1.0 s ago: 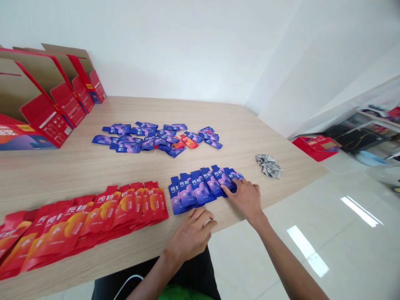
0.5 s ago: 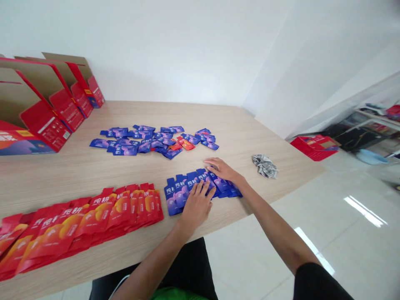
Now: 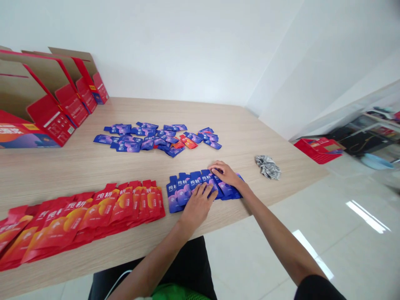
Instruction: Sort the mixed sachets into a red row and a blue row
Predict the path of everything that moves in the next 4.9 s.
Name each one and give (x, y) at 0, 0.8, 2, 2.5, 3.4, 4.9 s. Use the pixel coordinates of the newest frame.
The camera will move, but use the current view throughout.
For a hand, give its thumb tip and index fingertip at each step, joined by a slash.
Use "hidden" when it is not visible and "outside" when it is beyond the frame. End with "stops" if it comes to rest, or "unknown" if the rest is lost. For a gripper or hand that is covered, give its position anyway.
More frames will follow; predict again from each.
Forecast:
blue sachet: hidden (170, 139) (169, 140) (180, 142) (232, 182) (230, 182)
blue sachet: (174, 152) (174, 152) (174, 152) (174, 152) (174, 152) (182, 149)
left hand: (208, 200)/(217, 191) (208, 200)/(215, 188) (197, 233)/(204, 226) (198, 234)/(205, 226) (188, 230)/(203, 226) (192, 233)/(202, 229)
right hand: (210, 168)/(207, 170) (226, 202)/(223, 176) (167, 143)/(172, 140) (180, 147)/(185, 146) (231, 186)/(237, 182) (177, 151)/(186, 144)

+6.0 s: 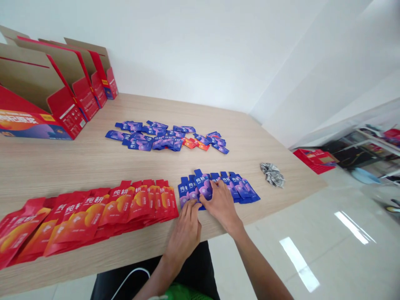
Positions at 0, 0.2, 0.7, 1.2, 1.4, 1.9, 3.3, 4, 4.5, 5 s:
blue sachet: (164, 142) (164, 142) (164, 142) (163, 140) (163, 141) (188, 146) (215, 186) stops
blue sachet: (202, 139) (202, 139) (202, 139) (202, 139) (202, 139) (202, 139) (202, 139) (202, 139) (202, 139) (209, 145)
left hand: (193, 219)/(201, 205) (193, 218)/(201, 209) (195, 220)/(202, 201) (195, 224)/(203, 203) (195, 224)/(203, 205) (196, 224)/(204, 204) (208, 205)/(210, 190) (206, 205)/(212, 191) (201, 228)/(213, 215) (206, 239)/(216, 226)
right hand: (202, 194)/(208, 182) (201, 195)/(208, 184) (203, 187)/(209, 177) (161, 142)/(175, 139) (161, 144)/(173, 139) (188, 154)/(194, 149) (212, 192)/(217, 181) (213, 193)/(215, 183) (205, 148)/(207, 143) unknown

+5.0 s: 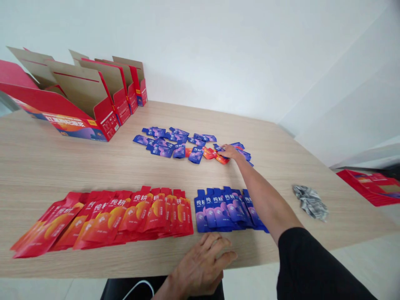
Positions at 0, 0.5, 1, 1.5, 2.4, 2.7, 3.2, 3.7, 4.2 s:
blue sachet: (232, 156) (243, 166) (248, 202) (246, 204) (246, 208) stops
blue sachet: (248, 163) (248, 163) (248, 163) (248, 163) (248, 163) (244, 161) (247, 166) (264, 208) (261, 209)
left hand: (222, 267)/(235, 254) (213, 260)/(235, 253) (214, 257)/(234, 252) (213, 257)/(233, 253) (228, 228)/(241, 221) (220, 237)/(237, 229) (224, 240)/(240, 231) (224, 237)/(240, 229) (223, 237)/(237, 228)

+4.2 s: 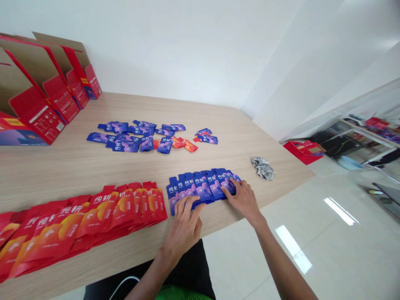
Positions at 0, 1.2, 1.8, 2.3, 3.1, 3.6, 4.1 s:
blue sachet: (209, 139) (208, 141) (214, 152) (208, 181) (209, 184) (209, 189) (209, 189)
left hand: (194, 214)/(205, 203) (208, 231)/(211, 228) (205, 227)/(212, 229) (195, 227)/(206, 228) (195, 225)/(206, 228) (196, 232)/(203, 235) (180, 238)/(191, 238)
right hand: (223, 186)/(230, 179) (211, 146)/(210, 139) (213, 155)/(214, 149) (205, 184)/(209, 174) (204, 185)/(212, 176) unknown

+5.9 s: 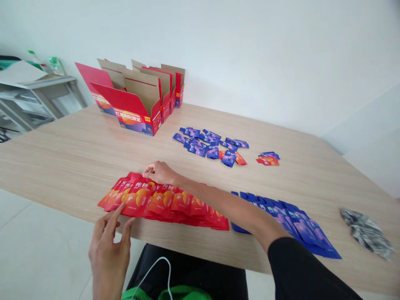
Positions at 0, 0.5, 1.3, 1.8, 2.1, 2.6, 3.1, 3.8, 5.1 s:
red sachet: (268, 161) (268, 161) (268, 161) (262, 158) (263, 160) (272, 164) (189, 202) (151, 196) (152, 202)
left hand: (132, 215)/(126, 203) (133, 218)/(125, 209) (195, 243)/(203, 241) (230, 259)/(232, 263) (234, 259)/(234, 258) (227, 257)/(236, 256) (184, 236)/(171, 220) (135, 215)/(142, 209) (134, 219)/(137, 217)
right hand: (142, 177)/(143, 178) (143, 182)/(144, 178) (248, 160)/(243, 158) (263, 163)/(253, 157) (263, 162)/(260, 161) (272, 154)/(271, 155) (184, 177)/(191, 171) (153, 177)/(153, 179) (156, 186)/(156, 182)

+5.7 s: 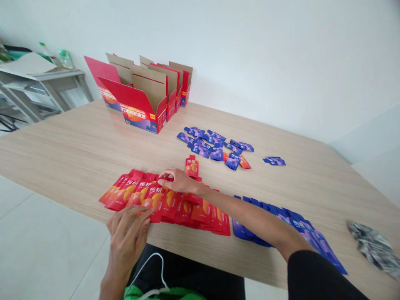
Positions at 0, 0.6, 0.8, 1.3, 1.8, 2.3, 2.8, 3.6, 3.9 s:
red sachet: (187, 204) (187, 204) (187, 204) (192, 191) (191, 192) (193, 198) (193, 206) stops
left hand: (145, 217)/(151, 211) (141, 227)/(150, 221) (153, 236)/(163, 232) (201, 249)/(214, 245) (196, 239)/(208, 236) (197, 238)/(210, 231) (198, 238)/(210, 230) (198, 243)/(207, 242) (198, 244)/(206, 242)
right hand: (157, 184)/(158, 181) (193, 165)/(196, 168) (198, 185)/(198, 174) (196, 179)/(195, 173) (195, 185)/(193, 176) (194, 194)/(194, 187) (196, 196)/(194, 187) (194, 157)/(191, 153) (190, 159)/(190, 156)

